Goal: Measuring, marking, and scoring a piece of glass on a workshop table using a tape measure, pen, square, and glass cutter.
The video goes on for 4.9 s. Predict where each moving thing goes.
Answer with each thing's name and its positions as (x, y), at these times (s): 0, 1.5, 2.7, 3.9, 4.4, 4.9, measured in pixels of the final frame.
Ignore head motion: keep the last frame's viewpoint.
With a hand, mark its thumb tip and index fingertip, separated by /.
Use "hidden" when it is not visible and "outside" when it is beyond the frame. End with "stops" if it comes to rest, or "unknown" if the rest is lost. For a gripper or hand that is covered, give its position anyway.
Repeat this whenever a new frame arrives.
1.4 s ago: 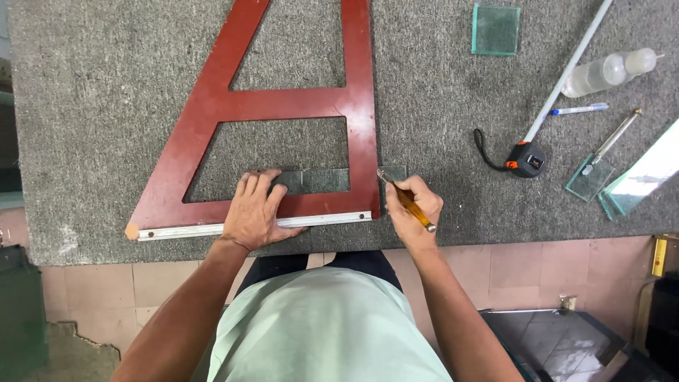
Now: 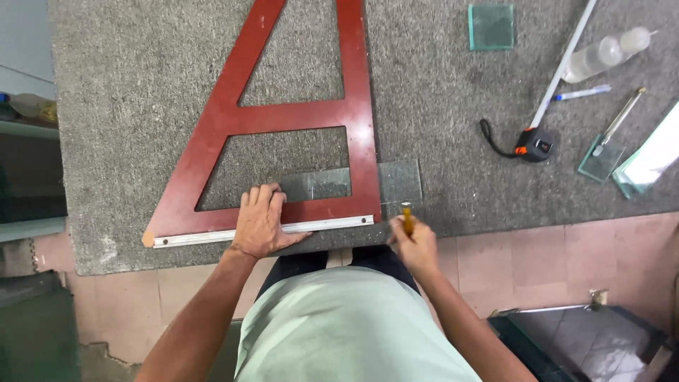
red triangular set square: (289, 117) (256, 114) stops
yellow-handled glass cutter: (407, 221) (372, 210) (369, 210) (405, 218) (374, 207) (366, 200)
left hand: (305, 232)/(281, 203) (301, 234)/(284, 193) (302, 227)/(284, 195) (301, 227)/(292, 183) (302, 230)/(291, 174) (302, 230)/(293, 174)
right hand: (397, 223)/(392, 229) (351, 215)/(348, 216) (348, 217)/(345, 221) (394, 205)/(380, 209) (356, 189)/(359, 189) (354, 184)/(359, 185)

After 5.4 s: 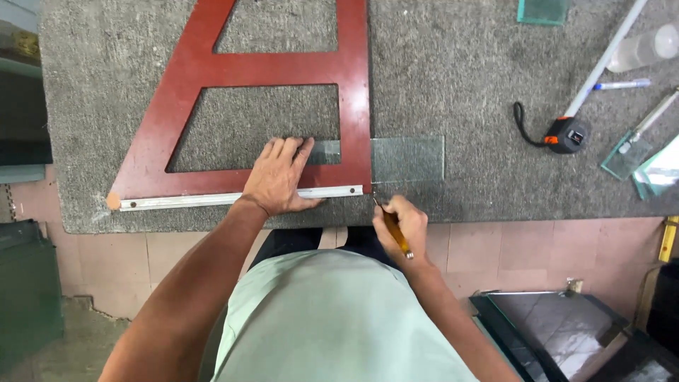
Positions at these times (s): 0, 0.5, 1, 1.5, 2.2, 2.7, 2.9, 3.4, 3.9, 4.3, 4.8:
red triangular set square: (272, 70) (261, 81) (227, 79) (225, 70) (224, 70) (223, 70) (223, 70) (221, 69) (224, 69) (224, 71) (169, 71)
yellow-handled glass cutter: (394, 227) (373, 207) (347, 192) (343, 187) (343, 187) (378, 183) (359, 182) (340, 178) (346, 220) (355, 215) (493, 121)
left hand: (318, 201)/(311, 141) (278, 214)/(253, 180) (243, 211)/(220, 178) (246, 204)/(222, 168) (299, 200)/(292, 157) (296, 201)/(288, 165) (298, 200)/(288, 165) (297, 202)/(286, 164) (298, 202)/(288, 165) (299, 203)/(284, 166) (248, 187)/(226, 168)
right hand: (379, 210)/(389, 214) (362, 203)/(357, 224) (325, 198)/(320, 209) (326, 191)/(322, 202) (326, 191)/(322, 203) (370, 165)/(354, 170) (340, 168)/(342, 165) (330, 160)/(335, 163) (335, 202)/(344, 208) (341, 205)/(349, 211) (482, 141)/(505, 122)

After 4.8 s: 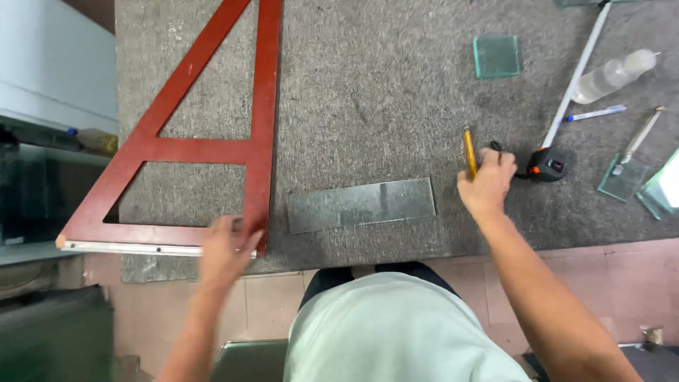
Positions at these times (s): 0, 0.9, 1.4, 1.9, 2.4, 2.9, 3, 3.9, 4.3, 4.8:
rectangular clear glass strip: (362, 205) (369, 192) (372, 228) (377, 217) (379, 225) (396, 285) (399, 286) (390, 253) (387, 234) (373, 221)
left hand: (261, 234)/(244, 220) (297, 179)/(302, 183) (370, 164)/(366, 164) (411, 149)/(405, 115) (408, 152)/(403, 120) (426, 196)/(424, 163) (434, 199)/(434, 165) (435, 207)/(439, 172) (411, 182)/(415, 149) (426, 181)/(425, 143)
right hand: (466, 174)/(481, 155) (422, 221)/(432, 215) (431, 292)/(403, 281) (428, 283)/(403, 272) (428, 284)/(407, 280) (448, 359)/(426, 351) (452, 354)/(427, 349) (428, 256)/(417, 274) (433, 257)/(458, 263) (407, 278)/(390, 280)

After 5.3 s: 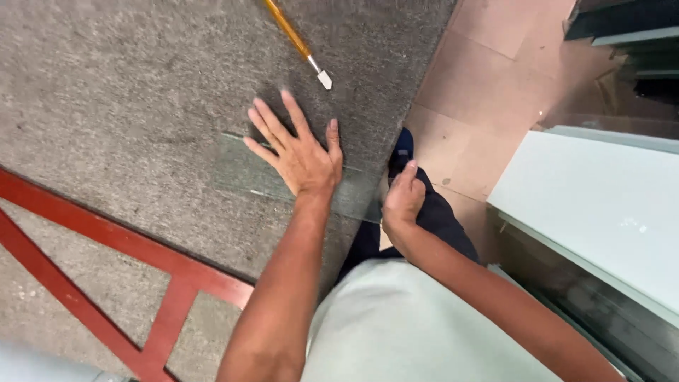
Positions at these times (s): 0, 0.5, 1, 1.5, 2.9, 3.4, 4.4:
red triangular set square: (169, 324) (169, 324) (169, 324) (169, 324) (187, 303) (190, 282) (180, 280)
yellow-handled glass cutter: (296, 39) (296, 39) (296, 39) (296, 39) (358, 227) (341, 242) (330, 237)
rectangular clear glass strip: (299, 177) (301, 176) (308, 201) (301, 164) (298, 183) stops
left hand: (336, 118)/(284, 91) (332, 121)/(286, 92) (263, 213)/(207, 171) (269, 223)/(258, 204) (313, 324)/(279, 320) (312, 308)/(280, 304) (309, 303)/(272, 298)
right hand: (412, 163)/(388, 186) (409, 164)/(386, 185) (383, 218)/(390, 213) (348, 146)/(353, 143) (356, 239)/(356, 233) (336, 253)/(341, 254) (325, 249)/(333, 255)

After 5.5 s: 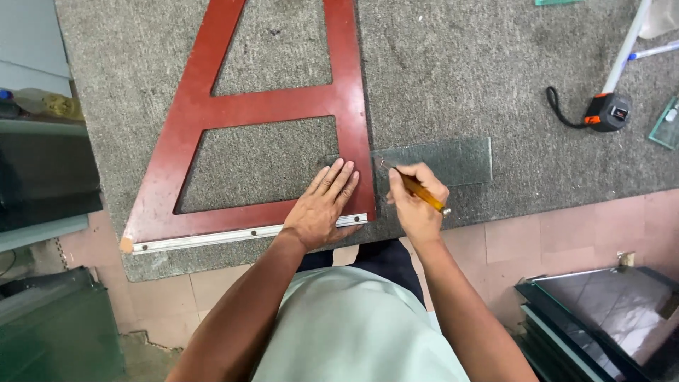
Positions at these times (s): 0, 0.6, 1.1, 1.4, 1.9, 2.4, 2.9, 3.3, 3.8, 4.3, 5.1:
red triangular set square: (271, 107) (269, 104) (276, 106) (274, 111) (338, 98) (343, 92) (339, 85) (337, 84) (338, 85) (320, 86) (319, 84)
yellow-handled glass cutter: (418, 190) (391, 188) (405, 234) (446, 229) (457, 207) (453, 197) (449, 188) (446, 188) (449, 188) (502, 184) (449, 180)
left hand: (361, 230)/(360, 175) (359, 230)/(359, 174) (359, 228)/(360, 175) (308, 235)/(291, 199) (354, 224)/(340, 192) (378, 217)/(364, 182) (376, 209)/(362, 176) (371, 209)/(358, 175) (373, 208)/(358, 175) (367, 210)/(362, 160) (370, 209)/(373, 173)
right hand: (392, 172)/(394, 171) (380, 168)/(386, 173) (385, 218)/(395, 226) (423, 228)/(417, 223) (423, 210)/(421, 213) (417, 204)/(414, 205) (418, 198)/(417, 200) (417, 199)/(417, 206) (419, 199)/(418, 206) (467, 168)/(452, 183) (428, 167)/(435, 172)

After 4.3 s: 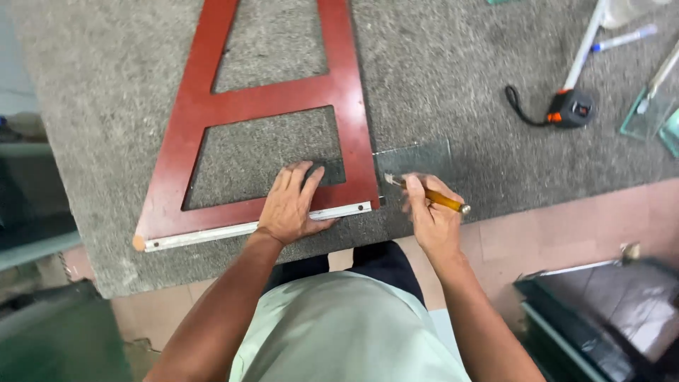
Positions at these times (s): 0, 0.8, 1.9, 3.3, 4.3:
red triangular set square: (269, 101) (267, 99) (333, 93) (333, 86) (320, 89)
yellow-handled glass cutter: (431, 195) (401, 188) (449, 196) (453, 186) (452, 174)
left hand: (332, 218)/(322, 170) (334, 217)/(334, 182) (385, 213)/(385, 177) (387, 206)/(374, 173) (385, 209)/(385, 162)
right hand: (410, 177)/(399, 192) (385, 175)/(392, 179) (424, 202)/(422, 204) (422, 194)/(421, 199) (439, 160)/(445, 163)

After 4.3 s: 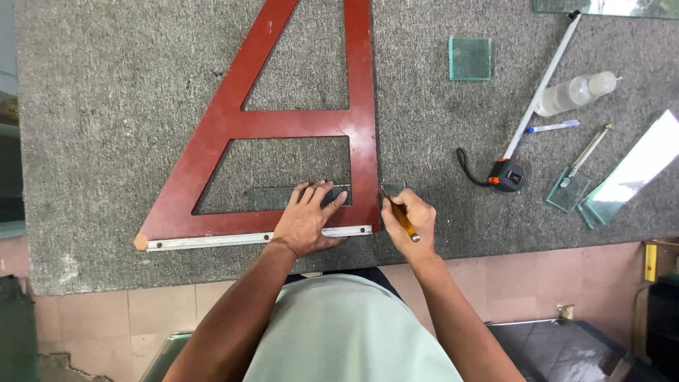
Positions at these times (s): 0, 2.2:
red triangular set square: (293, 124) outside
yellow-handled glass cutter: (400, 216) (484, 183)
left hand: (339, 241)/(345, 197) (385, 200)/(372, 166)
right hand: (390, 203)/(395, 206) (367, 227)/(373, 231)

